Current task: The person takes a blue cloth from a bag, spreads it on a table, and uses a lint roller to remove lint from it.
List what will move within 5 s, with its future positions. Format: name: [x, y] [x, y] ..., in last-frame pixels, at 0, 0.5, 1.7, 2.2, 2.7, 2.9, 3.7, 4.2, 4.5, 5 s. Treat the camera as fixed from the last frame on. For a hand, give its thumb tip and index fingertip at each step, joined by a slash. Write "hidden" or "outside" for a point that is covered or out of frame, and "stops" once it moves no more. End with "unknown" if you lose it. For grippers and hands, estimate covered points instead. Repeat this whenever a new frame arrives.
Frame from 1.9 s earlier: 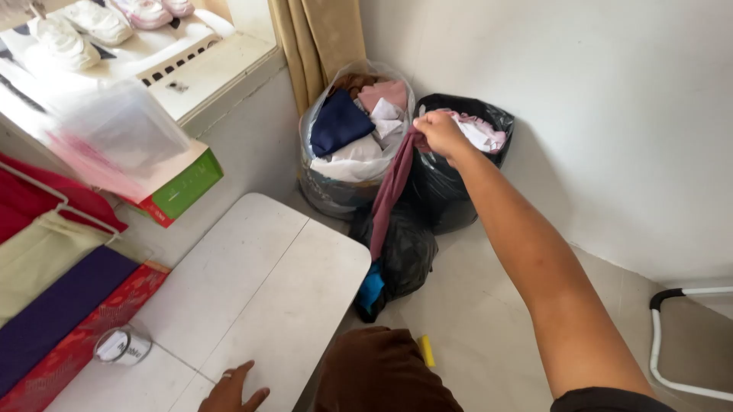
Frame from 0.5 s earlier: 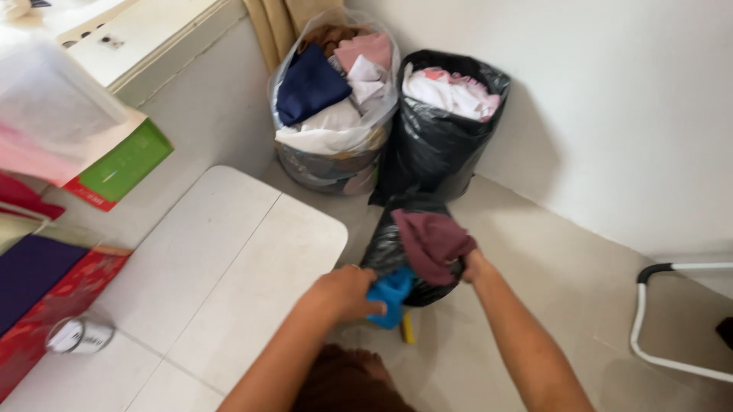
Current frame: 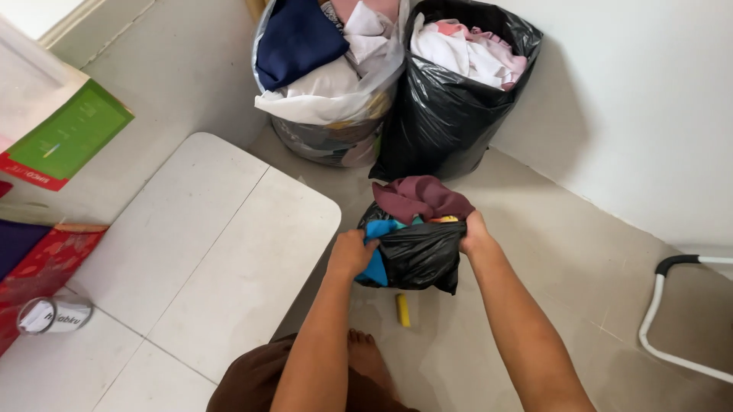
blue sheer cloth: [376, 252] [387, 199] [333, 146] [262, 250] [199, 342] [130, 364] [123, 345] [119, 344] [132, 360] [133, 368]
maroon cloth: [420, 199] [444, 181] [444, 181] [444, 181] [444, 181] [444, 181] hidden hidden hidden hidden
small black plastic bag of clothes: [417, 252] [399, 249] [388, 285] [396, 244] [351, 264] stops
left hand: [375, 242]/[365, 243] [349, 160]/[364, 165] [248, 114]/[241, 88] unknown
right hand: [456, 197]/[446, 207] [404, 243]/[463, 195] [361, 241]/[404, 165] [424, 203]/[436, 169] [260, 299]/[268, 243] outside/[160, 368] outside outside outside outside

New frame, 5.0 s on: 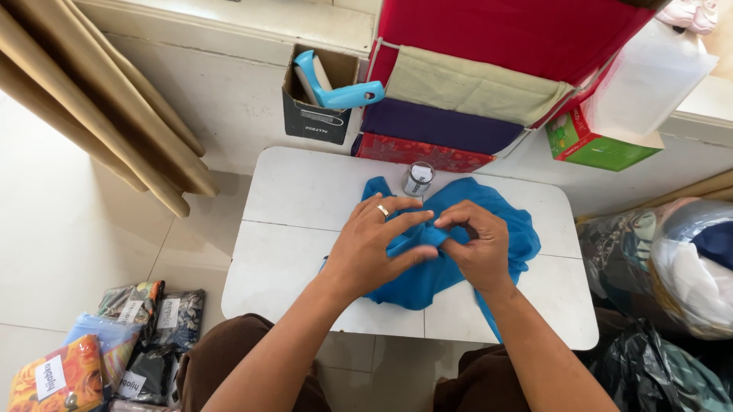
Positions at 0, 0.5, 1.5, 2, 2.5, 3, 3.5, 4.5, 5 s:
blue sheer cloth: [433, 252] [422, 258] [417, 246] [373, 225] [374, 232] [405, 253] [411, 246] [446, 225] [436, 226]
left hand: [431, 257]/[428, 218] [406, 231]/[398, 213] [343, 177]/[339, 161] [123, 139]/[93, 137] [166, 145]/[131, 128] [416, 247]/[409, 187] [416, 242]/[412, 205] [319, 181]/[338, 163] [263, 143]/[278, 129]
right hand: [429, 231]/[437, 226] [413, 230]/[424, 215] [464, 213]/[432, 236] [477, 235]/[497, 228] [522, 246]/[513, 206] [407, 259]/[412, 223] [435, 219]/[435, 212] unknown

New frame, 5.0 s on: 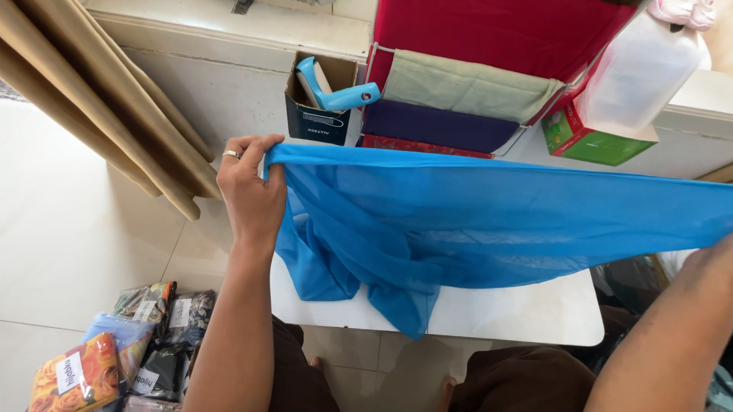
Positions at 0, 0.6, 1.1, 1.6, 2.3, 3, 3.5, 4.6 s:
blue sheer cloth: [435, 223] [425, 259] [388, 255] [400, 251] [422, 244] [432, 245] stops
left hand: [272, 149]/[285, 135] [289, 198]/[302, 175] [365, 232]/[372, 215] [355, 200]/[367, 203] [346, 212]/[356, 201] [363, 214]/[372, 201] [342, 200]/[340, 196] [393, 198]/[394, 190]

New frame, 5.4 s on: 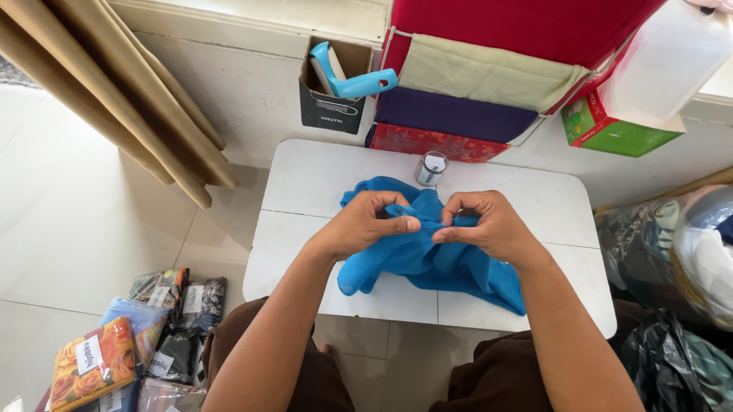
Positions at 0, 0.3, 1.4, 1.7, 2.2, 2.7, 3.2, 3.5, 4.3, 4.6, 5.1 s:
blue sheer cloth: [426, 246] [435, 247] [434, 235] [435, 236] [442, 236] [435, 242] [426, 243] [427, 239] [427, 241] [408, 231] [439, 246]
left hand: [418, 227]/[410, 227] [419, 243]/[408, 243] [387, 186]/[375, 178] [389, 187]/[376, 193] [386, 214]/[389, 191] [384, 187]/[387, 195] [413, 202]/[415, 208] [411, 209]/[406, 215] [398, 187]/[404, 193] [253, 134]/[263, 127] [381, 187]/[395, 185]
right hand: [435, 237]/[446, 227] [453, 214]/[466, 212] [491, 193]/[504, 197] [499, 193]/[512, 196] [518, 188]/[529, 189] [493, 223]/[501, 213] [425, 217]/[427, 209] [440, 209]/[433, 200] [446, 206]/[455, 177] [552, 205]/[555, 156] [534, 213]/[545, 174]

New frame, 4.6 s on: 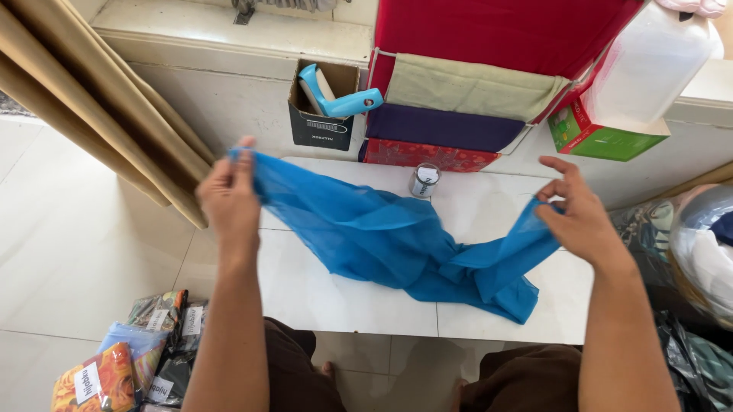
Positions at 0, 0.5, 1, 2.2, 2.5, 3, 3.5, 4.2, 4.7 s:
blue sheer cloth: [401, 243] [431, 256] [438, 257] [425, 243] [437, 249] [425, 250] [427, 253] [381, 270] [351, 250]
left hand: [246, 154]/[256, 147] [371, 200]/[384, 198] [452, 251]/[464, 246] [180, 170]/[190, 188] [338, 196]/[336, 208] [420, 231]/[428, 233] [419, 240]/[429, 215] [277, 309]/[292, 291] [132, 180]/[156, 166]
right hand: [541, 211]/[541, 164] [523, 220]/[532, 182] [477, 229]/[476, 196] [683, 206]/[696, 205] [521, 220]/[526, 207] [426, 233]/[428, 232] [479, 206]/[435, 225] [400, 280]/[413, 278] [508, 246]/[522, 224]

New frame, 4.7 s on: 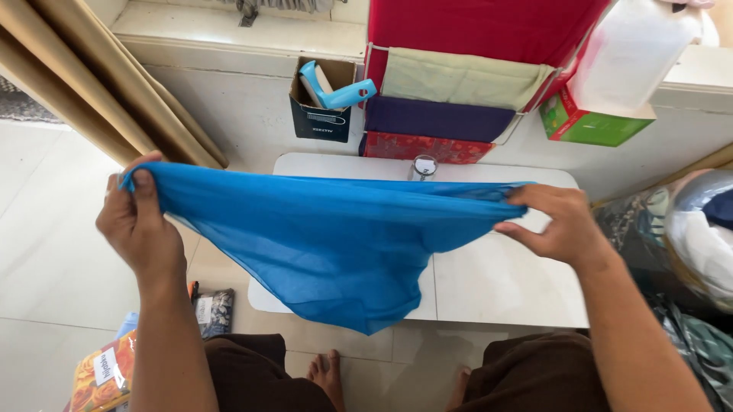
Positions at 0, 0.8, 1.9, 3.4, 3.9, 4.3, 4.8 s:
blue sheer cloth: [344, 235] [414, 194] [402, 206] [413, 302] [428, 168] [429, 187] [408, 258]
left hand: [139, 172]/[161, 160] outside/[113, 5] [135, 28]/[149, 73] [135, 207]/[142, 209] [189, 10]/[187, 32] [157, 176]/[166, 172] [233, 297]/[244, 291]
right hand: [495, 229]/[508, 207] outside [700, 261]/[717, 260] unknown

